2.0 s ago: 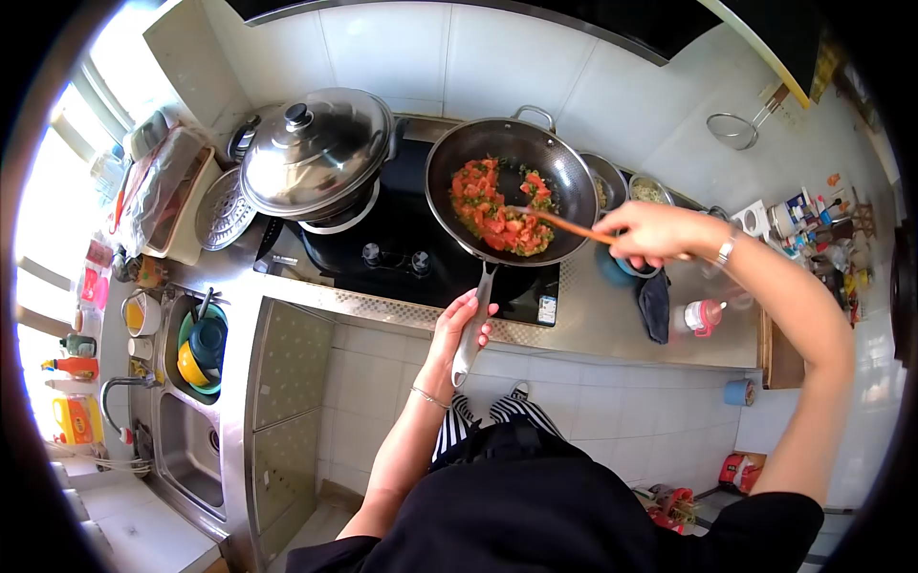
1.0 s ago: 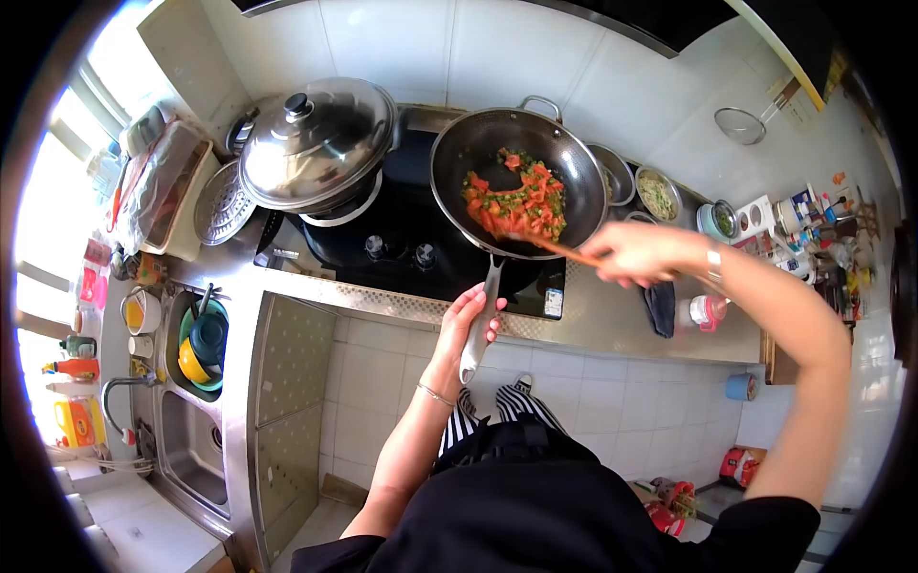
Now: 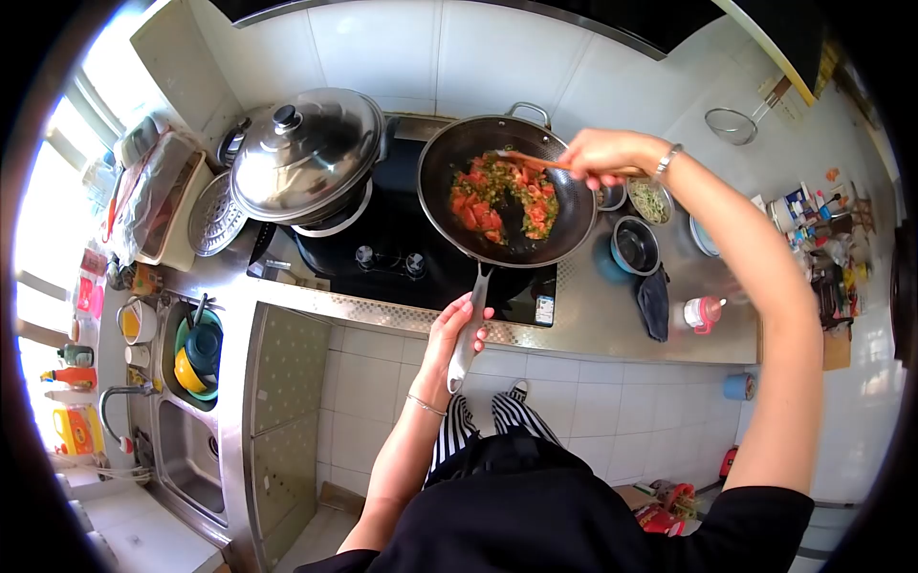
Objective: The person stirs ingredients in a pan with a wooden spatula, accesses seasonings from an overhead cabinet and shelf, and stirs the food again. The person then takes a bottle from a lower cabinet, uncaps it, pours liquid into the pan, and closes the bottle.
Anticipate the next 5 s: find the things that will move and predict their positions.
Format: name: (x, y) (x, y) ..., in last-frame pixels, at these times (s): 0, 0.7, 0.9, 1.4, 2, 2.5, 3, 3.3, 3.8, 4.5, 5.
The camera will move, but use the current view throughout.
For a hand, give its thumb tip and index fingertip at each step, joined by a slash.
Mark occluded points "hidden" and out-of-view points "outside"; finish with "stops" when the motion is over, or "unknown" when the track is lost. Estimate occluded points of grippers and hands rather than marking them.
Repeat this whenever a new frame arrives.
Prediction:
wooden spatula: (552, 165) (581, 205) (630, 211) (497, 196) (557, 187) (600, 241) (596, 166) (490, 200) (539, 223) (589, 228) (565, 164)
right hand: (580, 175)/(563, 169) (610, 220)/(603, 225) (642, 207)/(637, 218) (529, 216)/(528, 217) (585, 195)/(573, 196) (662, 267)/(637, 255) (602, 168)/(604, 177) (526, 226)/(530, 230) (580, 240)/(569, 239) (638, 245)/(613, 233) (618, 163)/(591, 161)

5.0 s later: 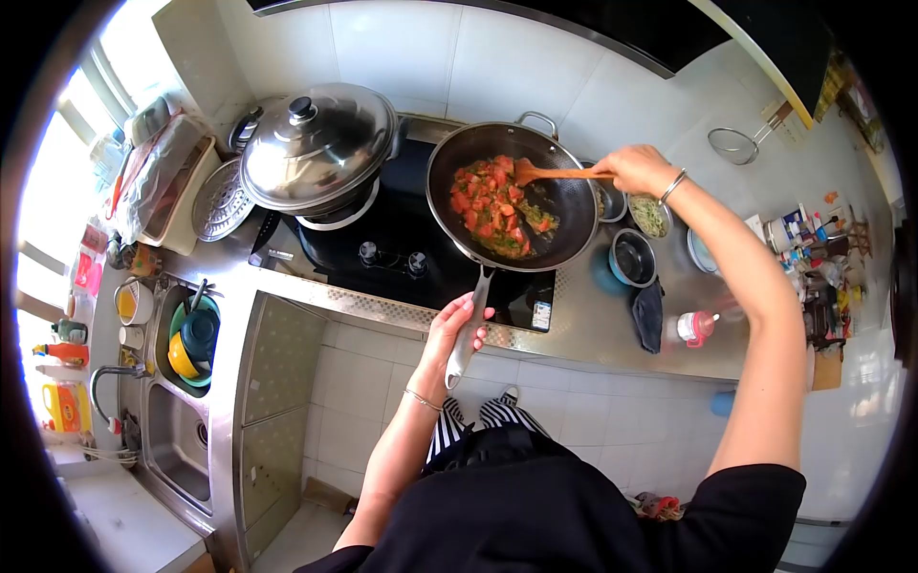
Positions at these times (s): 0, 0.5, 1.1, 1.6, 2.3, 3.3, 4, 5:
wooden spatula: (571, 173) (578, 228) (565, 220) (550, 273) (561, 260) (575, 299) (586, 301) (586, 301)
left hand: (468, 300)/(475, 291) (470, 302)/(477, 295) (471, 303)/(479, 294) (471, 303)/(480, 294) (471, 302)/(481, 296) (528, 344)/(539, 338) (710, 399)/(717, 396) unknown
right hand: (622, 176)/(596, 173) (628, 261)/(607, 239) (596, 250)/(582, 230) (604, 306)/(582, 283) (600, 299)/(586, 275) (612, 309)/(602, 309) (735, 400)/(727, 406) unknown

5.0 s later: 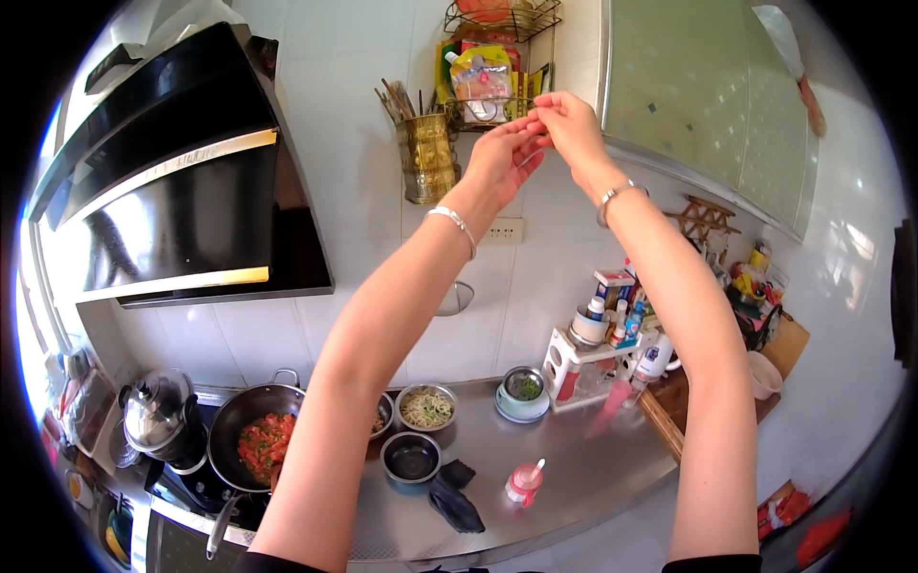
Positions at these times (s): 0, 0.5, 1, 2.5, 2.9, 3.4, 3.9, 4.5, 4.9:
yellow seasoning box: (538, 89) (525, 86) (517, 85) (204, 468) (225, 465) (252, 455) (254, 433) (272, 418) (257, 431)
left hand: (527, 130)/(536, 119) (510, 101)/(512, 89) (511, 106)/(512, 93) (225, 467)/(212, 440) (247, 464)/(239, 445) (237, 435)/(250, 435) (246, 426)/(254, 416) (263, 413)/(271, 404) (252, 430)/(259, 420)
right hand: (541, 111)/(534, 103) (520, 73)/(520, 67) (520, 72)/(519, 68) (221, 450)/(221, 440) (244, 443)/(248, 446) (246, 416)/(250, 411) (236, 401)/(241, 394) (255, 387)/(260, 380) (233, 407)/(238, 401)

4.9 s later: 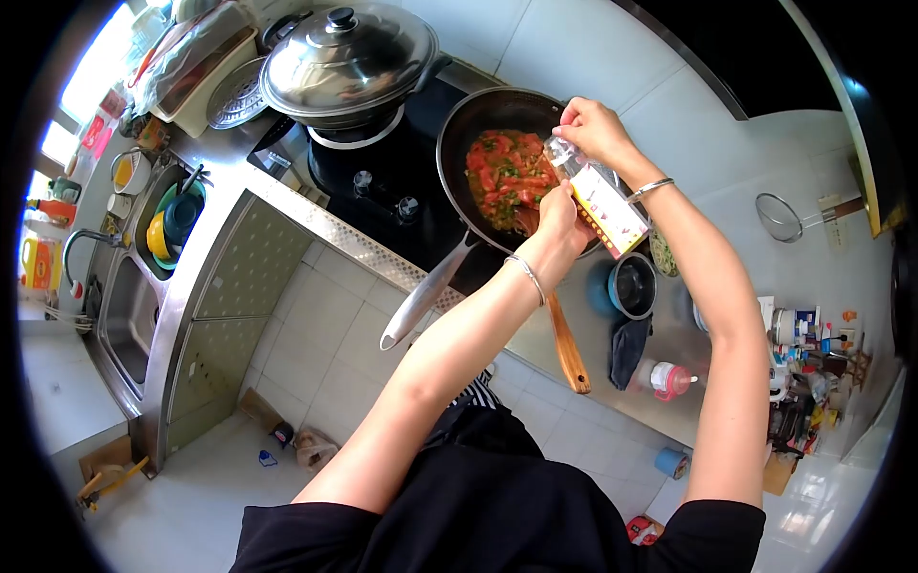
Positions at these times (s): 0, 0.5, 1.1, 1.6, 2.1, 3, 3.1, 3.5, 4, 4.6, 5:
yellow seasoning box: (608, 211) (623, 199) (631, 212) (638, 230) (787, 363) hidden hidden hidden hidden hidden hidden
left hand: (568, 183)/(588, 178) (584, 168)/(602, 164) (592, 179)/(612, 175) (648, 193)/(639, 164) (806, 342)/(821, 302) unknown
right hand: (556, 132)/(566, 128) (580, 119)/(590, 118) (591, 130)/(601, 128) (687, 141)/(683, 137) (827, 359)/(827, 339) unknown

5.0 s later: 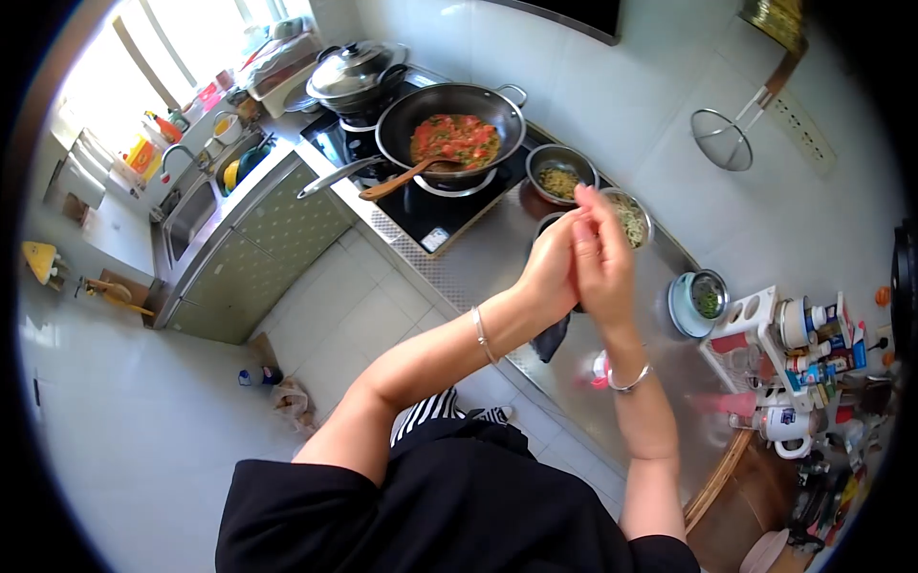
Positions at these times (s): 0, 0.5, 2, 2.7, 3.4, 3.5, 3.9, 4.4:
wooden spatula: (404, 176) (404, 176) (396, 156) (427, 125) (421, 126) (422, 130) (428, 92) (369, 119)
left hand: (583, 216)/(607, 212) (354, 193)/(370, 189) (328, 158)/(348, 163) (337, 161)/(358, 160) stops
right hand: (583, 226)/(583, 198) (346, 199)/(346, 181) (386, 174)/(406, 167) (411, 139)/(426, 135) (410, 125)/(417, 137) (420, 122)/(418, 133) (420, 90)/(418, 97) (358, 126)/(373, 123)

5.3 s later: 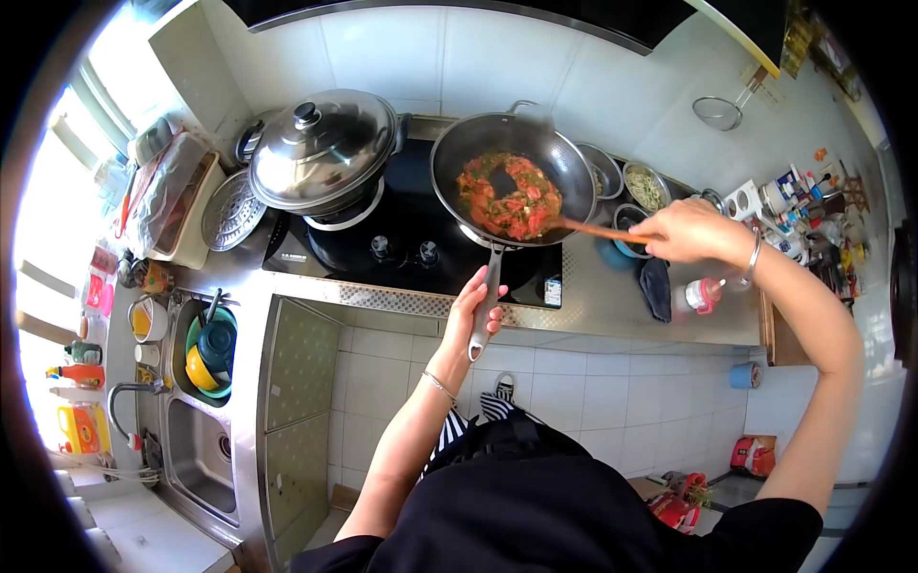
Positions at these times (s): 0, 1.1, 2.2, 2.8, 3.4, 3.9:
wooden spatula: (600, 232) (561, 158) (529, 187) (542, 146) (578, 206) (585, 155)
right hand: (652, 246)/(635, 241) (604, 166)/(595, 162) (565, 205)/(555, 201) (568, 156)/(574, 158) (621, 219)/(609, 213) (596, 155)/(597, 163)

